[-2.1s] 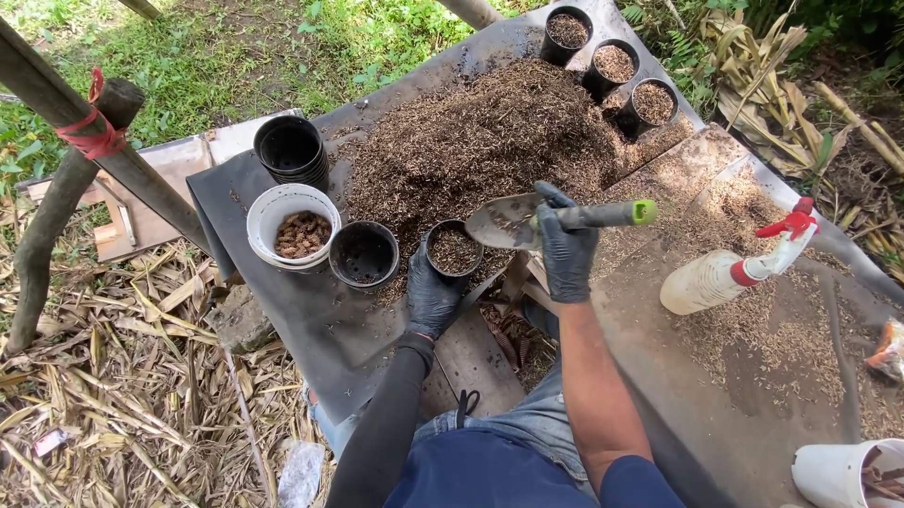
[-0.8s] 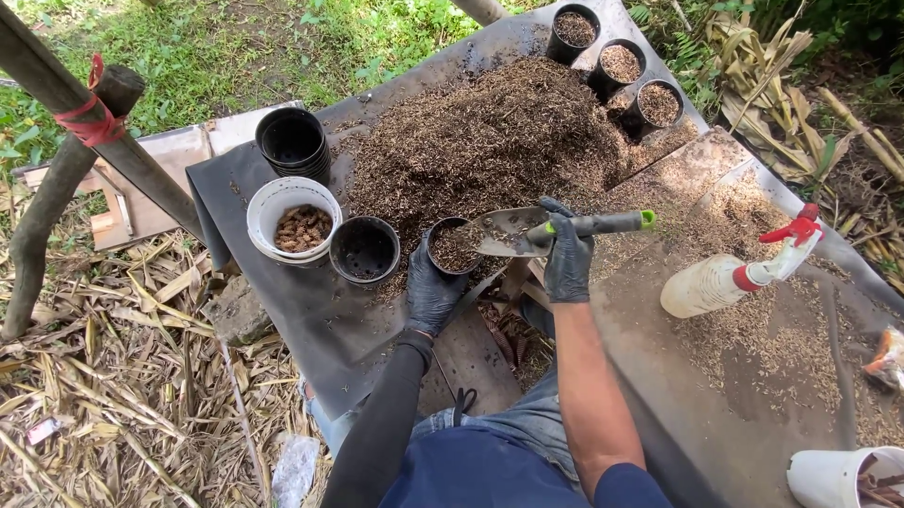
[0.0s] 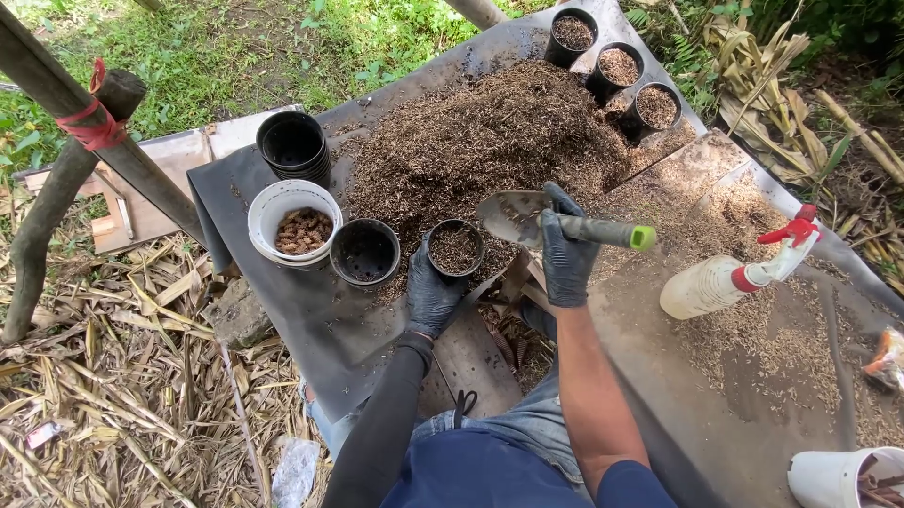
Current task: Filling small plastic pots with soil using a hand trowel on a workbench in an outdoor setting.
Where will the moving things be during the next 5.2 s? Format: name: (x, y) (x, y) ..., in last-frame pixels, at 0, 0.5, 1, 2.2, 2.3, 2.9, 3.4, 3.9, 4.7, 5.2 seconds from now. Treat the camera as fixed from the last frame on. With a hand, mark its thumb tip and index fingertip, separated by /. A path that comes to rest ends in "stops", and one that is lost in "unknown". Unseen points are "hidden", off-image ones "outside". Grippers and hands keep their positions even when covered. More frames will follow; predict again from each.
hand trowel with green-tipped handle: (551, 223) (551, 227) (562, 228) (555, 227) (565, 228) (543, 228) (541, 226) (565, 224) (570, 227) (550, 224)
right hand: (541, 215)/(554, 190) (540, 216)/(548, 193) (563, 212)/(560, 194) (539, 215)/(537, 208) (559, 207)/(554, 210) (543, 216)/(542, 198) (539, 212)/(536, 190) (554, 210)/(567, 190) (571, 211)/(571, 196) (555, 212)/(553, 191)

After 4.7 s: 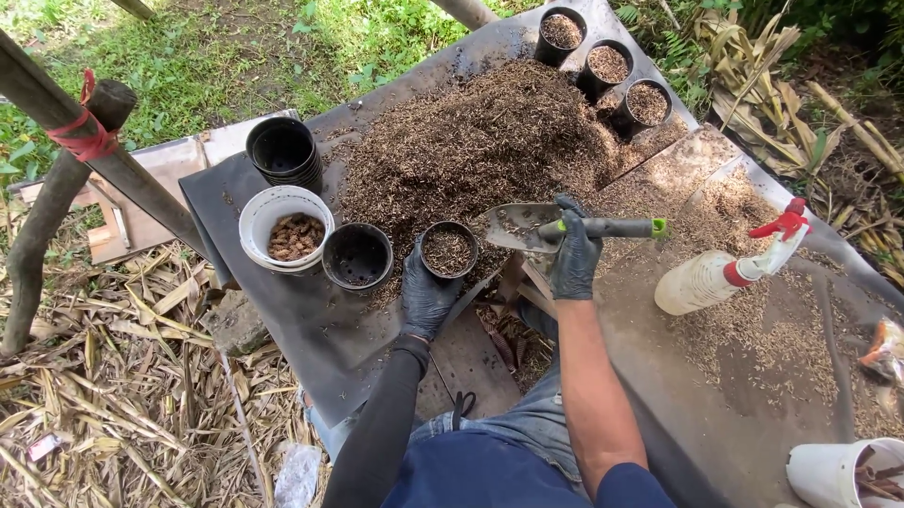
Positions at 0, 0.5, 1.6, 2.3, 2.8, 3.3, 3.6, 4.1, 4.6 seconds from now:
hand trowel with green-tipped handle: (562, 227) (542, 224) (512, 235) (519, 230) (505, 237) (499, 250) (496, 248) (521, 228) (540, 241)
right hand: (563, 211)/(563, 196) (547, 212)/(545, 191) (497, 224)/(506, 208) (504, 220)/(513, 200) (489, 222)/(504, 210) (481, 236)/(481, 243) (479, 233)/(480, 231) (489, 224)/(504, 207) (535, 240)/(547, 227)

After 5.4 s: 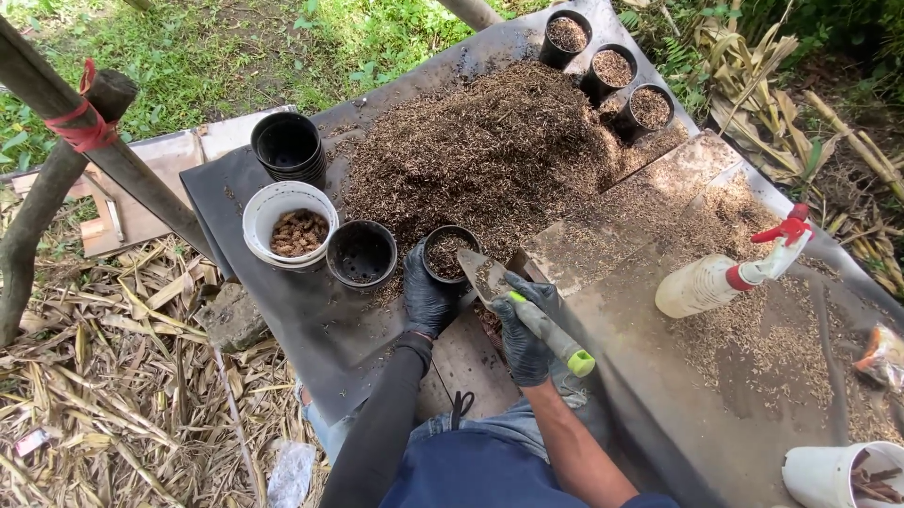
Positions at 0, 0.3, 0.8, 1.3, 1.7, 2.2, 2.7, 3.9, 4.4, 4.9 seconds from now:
hand trowel with green-tipped handle: (516, 301) (513, 297) (484, 290) (485, 283) (496, 270) (533, 261) (522, 286) (460, 297) (459, 296) (514, 283)
left hand: (456, 267)/(440, 248) (458, 266)/(439, 249) (454, 268)/(441, 260) (463, 271)/(435, 245) (464, 275)/(431, 251) (453, 270)/(439, 249) (452, 272)/(436, 254) (453, 270)/(430, 250) (447, 269)/(419, 245) (460, 277)/(434, 252)
right hand: (486, 296)/(499, 296) (482, 292)/(497, 291) (462, 281)/(485, 282) (454, 285)/(483, 266) (477, 261)/(498, 240) (516, 268)/(525, 245) (515, 284)/(509, 279) (464, 311)/(471, 293) (453, 301)/(464, 287) (505, 295)/(498, 284)

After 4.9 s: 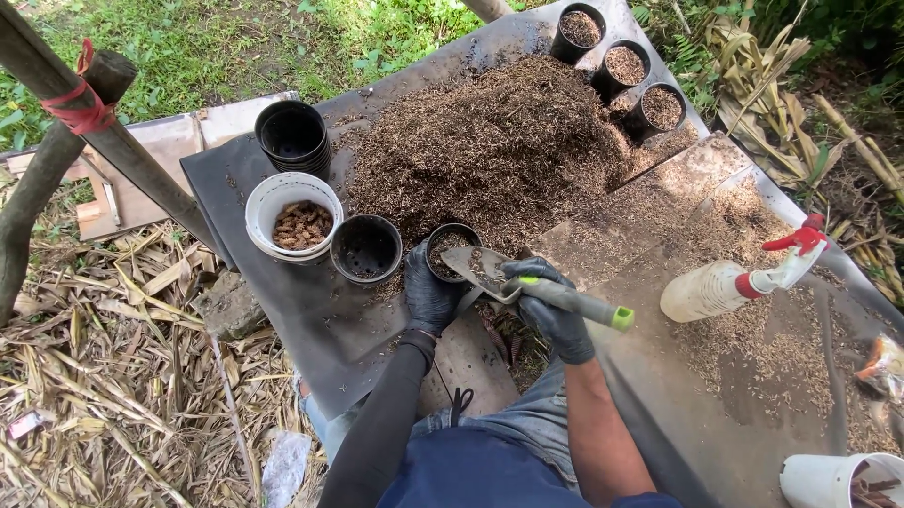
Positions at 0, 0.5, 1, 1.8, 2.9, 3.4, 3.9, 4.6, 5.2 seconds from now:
hand trowel with green-tipped handle: (523, 282) (533, 240) (508, 237) (497, 197) (435, 232) (499, 245) (475, 228) (439, 229) (452, 260)
right hand: (514, 295)/(507, 283) (537, 227)/(532, 237) (490, 224)/(493, 235) (474, 205)/(483, 211) (426, 258)/(449, 242) (496, 260)/(470, 237) (468, 250)/(473, 235) (437, 248)/(455, 238) (439, 271)/(426, 267)

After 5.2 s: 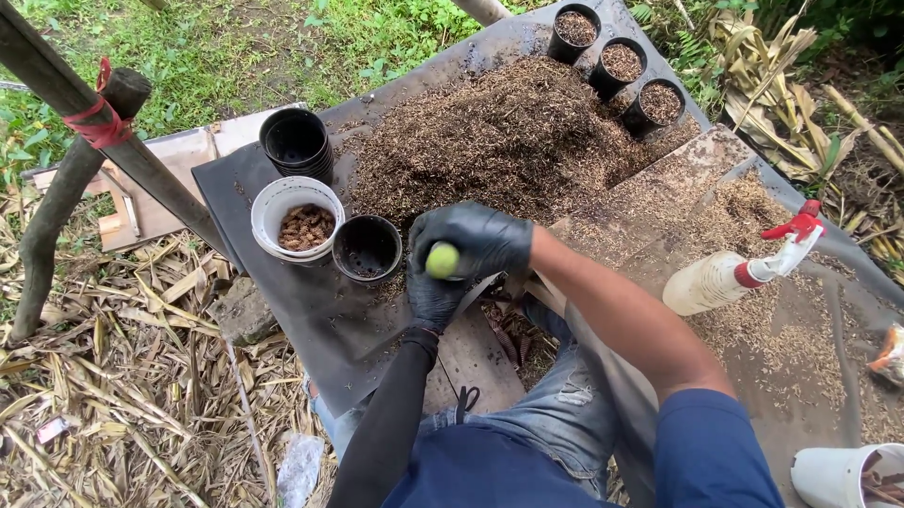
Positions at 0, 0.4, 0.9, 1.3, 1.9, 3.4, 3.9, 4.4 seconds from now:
hand trowel with green-tipped handle: (442, 260) (490, 245) (530, 223) (565, 220) (564, 235) (558, 207) (603, 204) (615, 212)
right hand: (430, 271)/(417, 267) (471, 265)/(450, 251) (514, 237)/(514, 223) (555, 223)/(558, 198) (555, 238)/(569, 217) (540, 205)/(550, 194) (587, 208)/(601, 188) (595, 212)/(609, 193)

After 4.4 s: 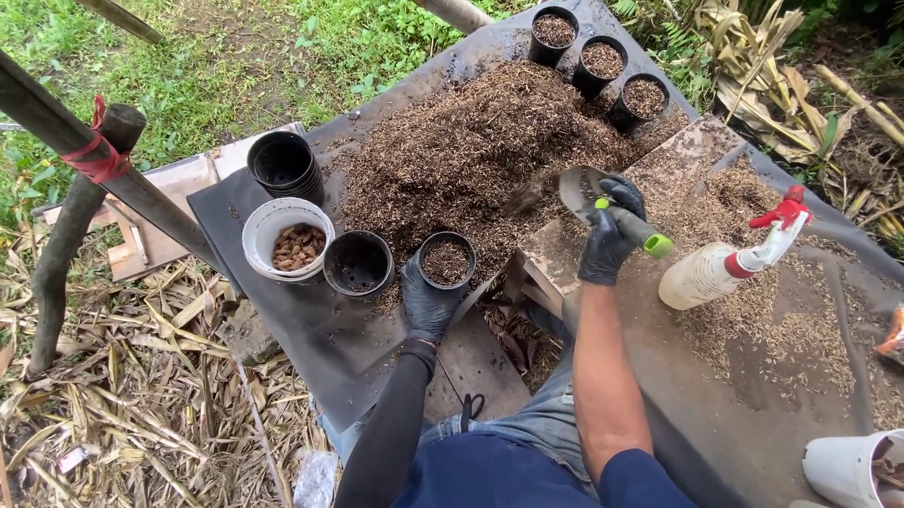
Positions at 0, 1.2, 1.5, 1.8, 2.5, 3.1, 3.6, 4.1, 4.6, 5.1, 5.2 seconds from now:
hand trowel with green-tipped handle: (605, 207) (611, 191) (603, 191) (580, 193) (566, 188) (559, 196) (570, 207) (535, 216) (526, 215) (539, 212) (542, 211)
left hand: (457, 275)/(435, 256) (451, 276)/(433, 253) (451, 276)/(431, 253) (453, 276)/(430, 254) (453, 277)/(431, 254) (449, 276)/(431, 253) (449, 275)/(430, 254) (456, 268)/(434, 245) (463, 265)/(440, 237) (454, 274)/(432, 253) (452, 274)/(432, 254)
right hand: (584, 209)/(596, 188) (592, 191)/(615, 175) (595, 191)/(613, 182) (588, 173)/(588, 166) (574, 171)/(583, 166) (568, 177)/(578, 169) (585, 188)/(581, 171) (543, 197)/(533, 180) (535, 194)/(524, 182) (549, 190)/(541, 176) (554, 188)/(545, 176)

